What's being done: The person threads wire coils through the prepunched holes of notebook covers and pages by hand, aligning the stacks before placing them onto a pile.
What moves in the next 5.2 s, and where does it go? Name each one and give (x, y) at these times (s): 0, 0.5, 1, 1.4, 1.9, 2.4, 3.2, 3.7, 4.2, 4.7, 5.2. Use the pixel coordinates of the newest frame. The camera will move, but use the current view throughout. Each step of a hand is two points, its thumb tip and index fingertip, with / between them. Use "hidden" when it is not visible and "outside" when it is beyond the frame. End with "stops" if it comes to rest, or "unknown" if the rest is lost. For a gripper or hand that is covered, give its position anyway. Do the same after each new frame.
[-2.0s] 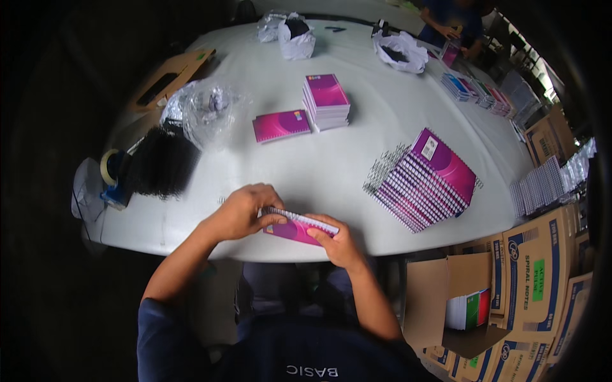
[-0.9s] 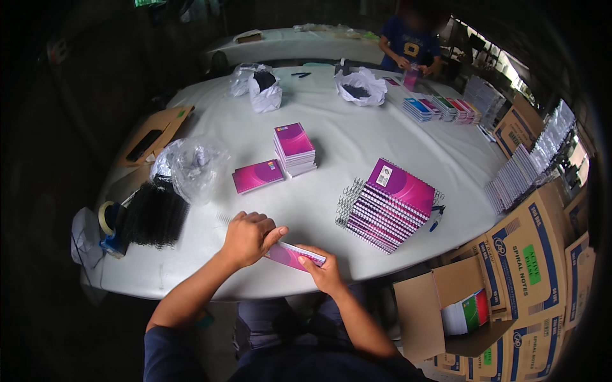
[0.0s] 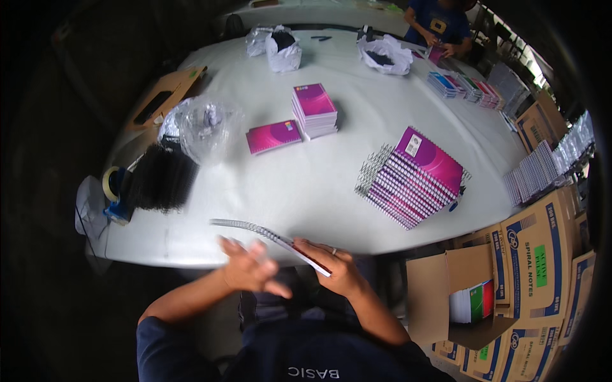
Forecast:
magenta notebook: (304, 256) (302, 231) (302, 233) (301, 231) (300, 238) (283, 249) (295, 238) (287, 255) (295, 233) (296, 234) (296, 240)
black wire coil: (258, 230) (258, 209) (259, 219) (257, 216) (260, 208) (237, 216) (248, 222) (257, 236) (257, 223) (262, 218) (257, 223)
left hand: (287, 299)/(267, 254) (278, 236)/(276, 213) (271, 223)/(269, 215) (260, 214)/(257, 216) (281, 235)/(287, 199) (277, 263)/(250, 218) (267, 240)/(267, 222) (279, 249)/(237, 190) (267, 229)/(268, 221) (277, 229)/(279, 221) (282, 238)/(281, 218)
right hand: (309, 258)/(300, 242) (312, 236)/(305, 225) (311, 235)/(304, 225) (312, 235)/(306, 225) (311, 245)/(304, 229) (290, 255)/(286, 239) (300, 245)/(293, 231) (291, 257)/(282, 242) (303, 235)/(295, 224) (304, 234)/(297, 225) (302, 245)/(296, 229)

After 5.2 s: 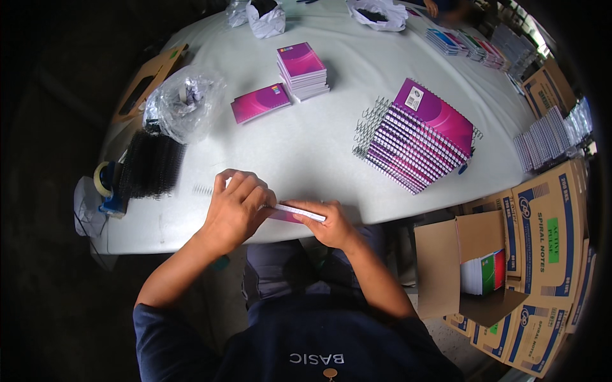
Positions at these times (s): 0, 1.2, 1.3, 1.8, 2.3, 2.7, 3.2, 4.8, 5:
magenta notebook: (289, 213) (279, 212) (283, 221) (269, 207) (278, 211) (278, 207) (280, 223) (437, 110) (437, 110)
magenta notebook: (260, 102) (260, 102) (260, 102) (260, 102) (260, 102) (260, 102) (260, 102) (266, 103) (293, 139)
black wire coil: (244, 199) (256, 193) (253, 201) (257, 196) (259, 206) (261, 199) (262, 211) (448, 99) (448, 99)
left hand: (273, 212)/(269, 190) (301, 286)/(298, 220) (299, 275)/(293, 227) (310, 268)/(292, 205) (299, 218)/(303, 202) (298, 220)/(301, 198) (296, 217)/(296, 206) (256, 121)/(257, 118) (266, 143)/(276, 145)
right hand: (296, 217)/(288, 201) (289, 225)/(282, 204) (288, 229)/(280, 207) (285, 227)/(281, 204) (287, 218)/(283, 206) (286, 216)/(282, 210) (284, 219)/(286, 214) (322, 191)/(336, 160) (289, 194)/(299, 154)

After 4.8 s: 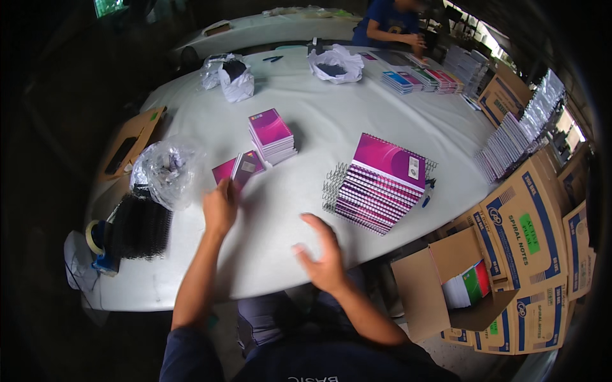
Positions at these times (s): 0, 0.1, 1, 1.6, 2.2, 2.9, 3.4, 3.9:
magenta notebook: (245, 170) (272, 204) (286, 238) (285, 240) (285, 239) (284, 241) (280, 256) (277, 288)
black wire coil: hidden hidden hidden hidden (239, 245) (236, 235) (229, 242) (227, 270)
small bunch of black wire coils: hidden hidden (155, 231) (191, 226) (186, 235) stops
left hand: (237, 187)/(237, 184) (249, 209)/(257, 209) (178, 222)/(170, 215) (179, 222)/(173, 222) (239, 240)/(238, 247) (250, 244)/(245, 230) (268, 266)/(239, 222) (270, 315)/(242, 272)
right hand: (302, 246)/(310, 218) (273, 251)/(279, 216) (295, 240)/(290, 229) (296, 242)/(285, 232) (297, 241)/(287, 229) (294, 243)/(283, 232) (288, 259)/(280, 248) (280, 284)/(271, 275)

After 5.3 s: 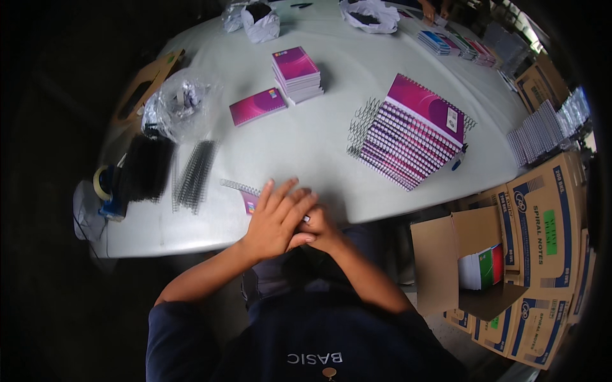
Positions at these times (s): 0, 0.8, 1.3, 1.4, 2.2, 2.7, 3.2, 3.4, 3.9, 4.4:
magenta notebook: (273, 208) (276, 200) (284, 203) (294, 207) (425, 107) stops
magenta notebook: (258, 106) (258, 106) (258, 106) (258, 106) (258, 106) (258, 107) (307, 166) (318, 178) (315, 184) (319, 183)
black wire coil: (260, 194) (260, 195) (271, 198) (284, 201) (412, 118) stops
clear plastic bag: (185, 105) (185, 105) (185, 105) (185, 105) (185, 105) (185, 105) (185, 105) (185, 105) (185, 105) (190, 93)
left hand: (312, 232)/(305, 196) (299, 206)/(299, 191) (305, 201)/(306, 198) (311, 202)/(312, 200) (388, 93)/(382, 88) (284, 83)/(278, 73) (286, 171)/(286, 171) (276, 182)/(269, 157) (226, 147)/(213, 124) (207, 132)/(199, 130)
right hand: (288, 226)/(283, 215) (290, 203)/(285, 197) (296, 210)/(292, 204) (301, 210)/(296, 204) (459, 142)/(461, 115) (466, 178)/(485, 162) (299, 213)/(313, 176) (323, 196)/(323, 175) (319, 187)/(313, 175) (322, 186)/(317, 170)

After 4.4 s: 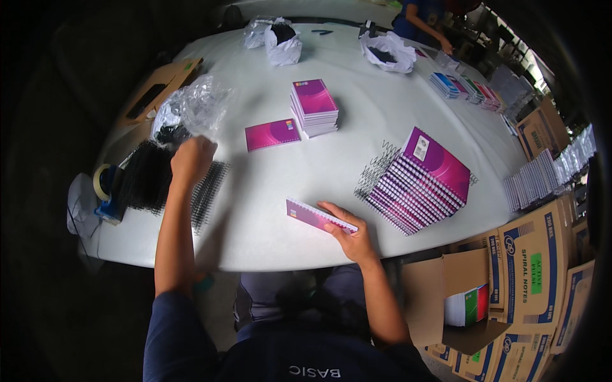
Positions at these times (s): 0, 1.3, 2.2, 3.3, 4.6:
magenta notebook: (320, 217) (319, 220) (286, 256) (292, 243) (284, 264)
black wire coil: hidden (264, 196) (231, 227) (238, 235) (239, 245)
left hand: (215, 150)/(206, 146) (280, 192)/(275, 204) (281, 299)/(269, 251) (246, 234)/(243, 236) (273, 282)/(238, 228)
right hand: (326, 223)/(323, 207) (324, 226)/(319, 212) (296, 256)/(288, 245) (302, 248)/(294, 238) (292, 264)/(280, 251)

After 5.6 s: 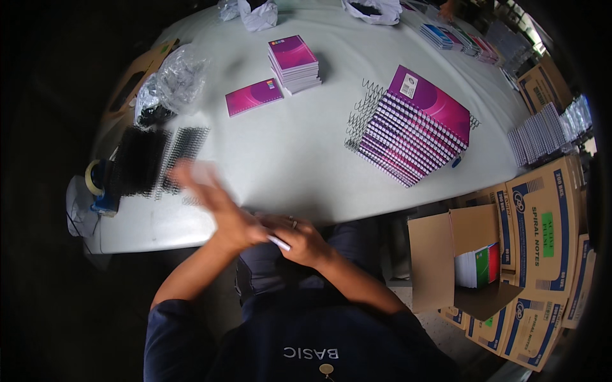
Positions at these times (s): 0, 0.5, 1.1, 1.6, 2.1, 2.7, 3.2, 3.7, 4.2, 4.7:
magenta notebook: (263, 234) (257, 210) (270, 207) (267, 206) (269, 207) (421, 150) (473, 107) (444, 93) (434, 93) (434, 93)
magenta notebook: (253, 96) (253, 96) (253, 96) (253, 96) (253, 96) (253, 96) (253, 96) (253, 96) (247, 96) (287, 209)
black wire coil: (229, 214) (241, 199) (255, 197) (253, 198) (256, 197) (451, 132) (480, 94) (457, 85) (446, 79) (446, 79)
left hand: (287, 248)/(240, 189) (295, 252)/(282, 212) (308, 244)/(282, 184) (290, 216)/(293, 199) (293, 217)/(298, 205) (340, 156)/(285, 87) (426, 97)/(415, 78) (382, 68)/(368, 61) (261, 114)/(246, 98) (294, 233)/(277, 188)
right hand: (277, 231)/(265, 214) (276, 220)/(268, 199) (275, 215)/(264, 198) (277, 212)/(271, 204) (277, 213)/(273, 206) (403, 187)/(415, 154) (476, 140)/(476, 121) (461, 132)/(460, 129) (384, 180)/(381, 171) (292, 235)/(288, 239)

